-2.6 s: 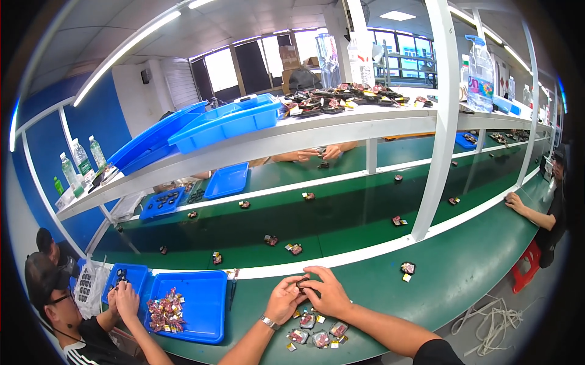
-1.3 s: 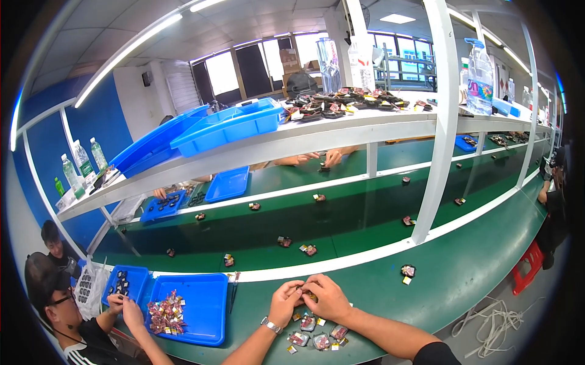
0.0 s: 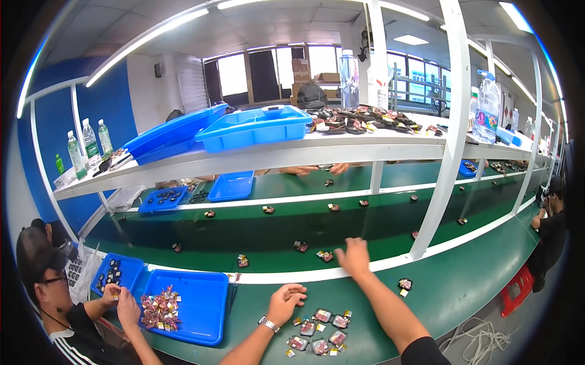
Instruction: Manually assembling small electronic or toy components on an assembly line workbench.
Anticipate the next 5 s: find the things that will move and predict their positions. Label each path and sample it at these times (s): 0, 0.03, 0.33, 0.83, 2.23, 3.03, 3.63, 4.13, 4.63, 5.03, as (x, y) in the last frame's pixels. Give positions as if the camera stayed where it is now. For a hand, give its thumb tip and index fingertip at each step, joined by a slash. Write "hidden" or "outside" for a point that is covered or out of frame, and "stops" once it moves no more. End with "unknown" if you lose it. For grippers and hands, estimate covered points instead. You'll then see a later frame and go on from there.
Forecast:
small black casing with circuit board: (326, 256) (326, 257) (329, 267) (326, 301) (337, 292) (336, 287) (343, 283) (339, 283) stops
right hand: (337, 253)/(349, 244) (328, 256)/(343, 245) (323, 272)/(329, 254) (319, 304)/(310, 290) (313, 305)/(311, 301) (308, 306)/(304, 300) (309, 305)/(304, 299) (311, 301)/(308, 296) stops

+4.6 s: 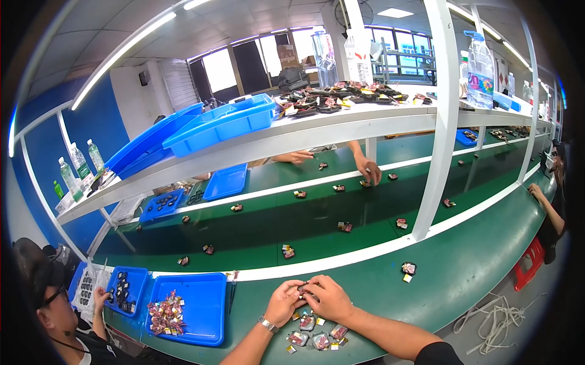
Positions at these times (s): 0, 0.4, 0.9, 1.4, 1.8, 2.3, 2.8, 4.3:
small black casing with circuit board: (303, 289) (302, 291) (303, 293) (303, 290) (305, 293) (339, 248) stops
small black casing with circuit board: (345, 226) (345, 226) (345, 226) (345, 226) (345, 226) (365, 223) (366, 224) hidden
small black casing with circuit board: (288, 251) (288, 251) (288, 251) (288, 251) (288, 251) (288, 251) (288, 251) (283, 295)

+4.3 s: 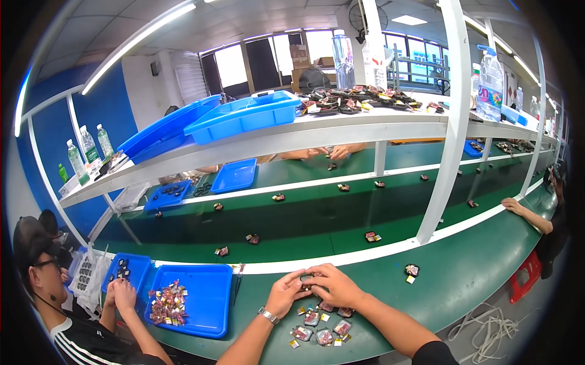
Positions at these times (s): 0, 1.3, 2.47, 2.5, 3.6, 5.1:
small black casing with circuit board: (306, 282) (324, 279) (319, 278) (319, 278) (338, 271) (335, 273)

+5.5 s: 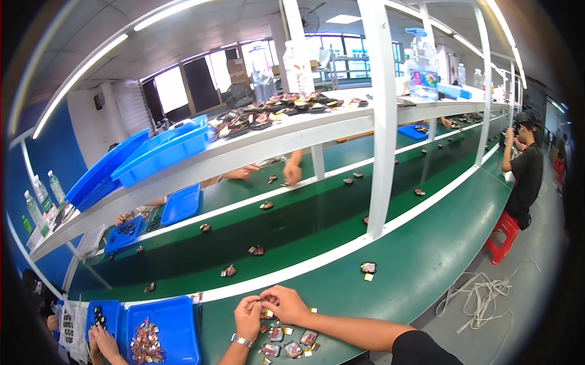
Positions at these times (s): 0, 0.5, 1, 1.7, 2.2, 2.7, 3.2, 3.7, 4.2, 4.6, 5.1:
small black casing with circuit board: hidden (280, 290) (277, 292) (262, 302) stops
small black casing with circuit board: (263, 302) (292, 244) (277, 247) stops
left hand: (260, 303)/(260, 298) (248, 295)/(248, 290) (254, 297)/(255, 293) (257, 301)/(262, 293) (261, 302)/(266, 294) (265, 303)/(269, 296) (267, 308)/(269, 296) (264, 306)/(268, 297) (262, 304)/(267, 297) (262, 305)/(265, 297) (261, 306)/(262, 297)
right hand: (264, 303)/(263, 296) (302, 237)/(306, 234) (278, 301)/(278, 280) (271, 308)/(261, 297) (273, 306)/(265, 301) (274, 306)/(269, 301) (273, 308)/(272, 304) (272, 310)/(270, 306) (270, 309)/(266, 304) (268, 309)/(262, 304) (270, 307)/(264, 300)

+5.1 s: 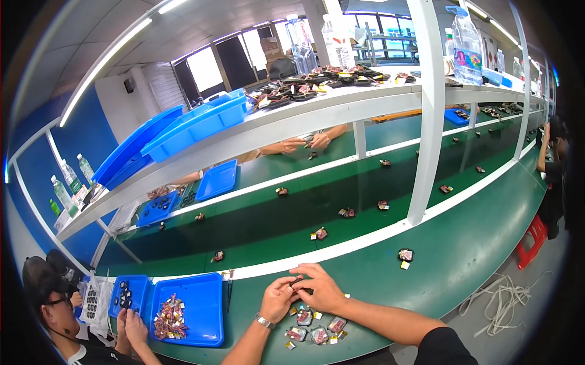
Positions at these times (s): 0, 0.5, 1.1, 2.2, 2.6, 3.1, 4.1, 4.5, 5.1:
small black casing with circuit board: (296, 285) (288, 285) (285, 286) (288, 244) stops
small black casing with circuit board: (346, 213) (346, 213) (346, 213) (369, 209) (326, 272) (326, 272) hidden hidden hidden
small black casing with circuit board: (321, 234) (321, 234) (321, 234) (321, 234) (321, 234) (317, 246) (267, 289) (278, 292) (287, 287)
left hand: (290, 287)/(293, 278) (290, 284)/(294, 274) (293, 283)/(296, 275) (276, 244)/(276, 239) (283, 271)/(286, 268) (289, 278)/(290, 274) (300, 287)/(302, 274) (299, 286)/(303, 276) (296, 284)/(299, 277)
right hand: (299, 289)/(295, 282) (300, 288)/(296, 283) (301, 286)/(300, 281) (368, 218)/(369, 206) (340, 259)/(340, 241) (339, 247)/(338, 228) (304, 284)/(303, 280) (305, 289)/(304, 286) (303, 288)/(303, 285)

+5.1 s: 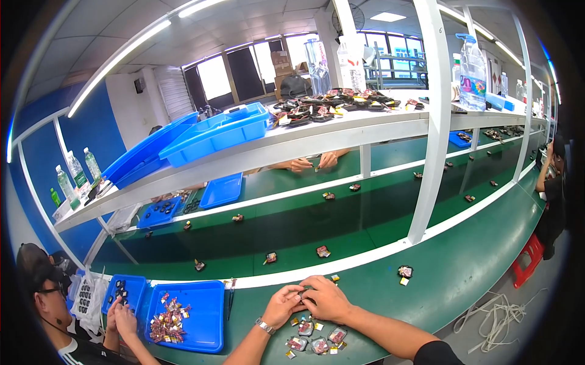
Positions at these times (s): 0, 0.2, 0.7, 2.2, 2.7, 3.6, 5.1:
small black casing with circuit board: (302, 295) (302, 295) (303, 294) (301, 291) (299, 291) (302, 293) (347, 241)
small black casing with circuit board: (271, 257) (271, 257) (271, 257) (271, 257) (271, 257) (271, 257) (296, 296)
right hand: (306, 300)/(306, 297) (307, 300)/(306, 297) (305, 300)/(303, 296) (305, 296)/(304, 290) (305, 294)/(305, 289) (307, 292)/(307, 286) (303, 301)/(294, 285)

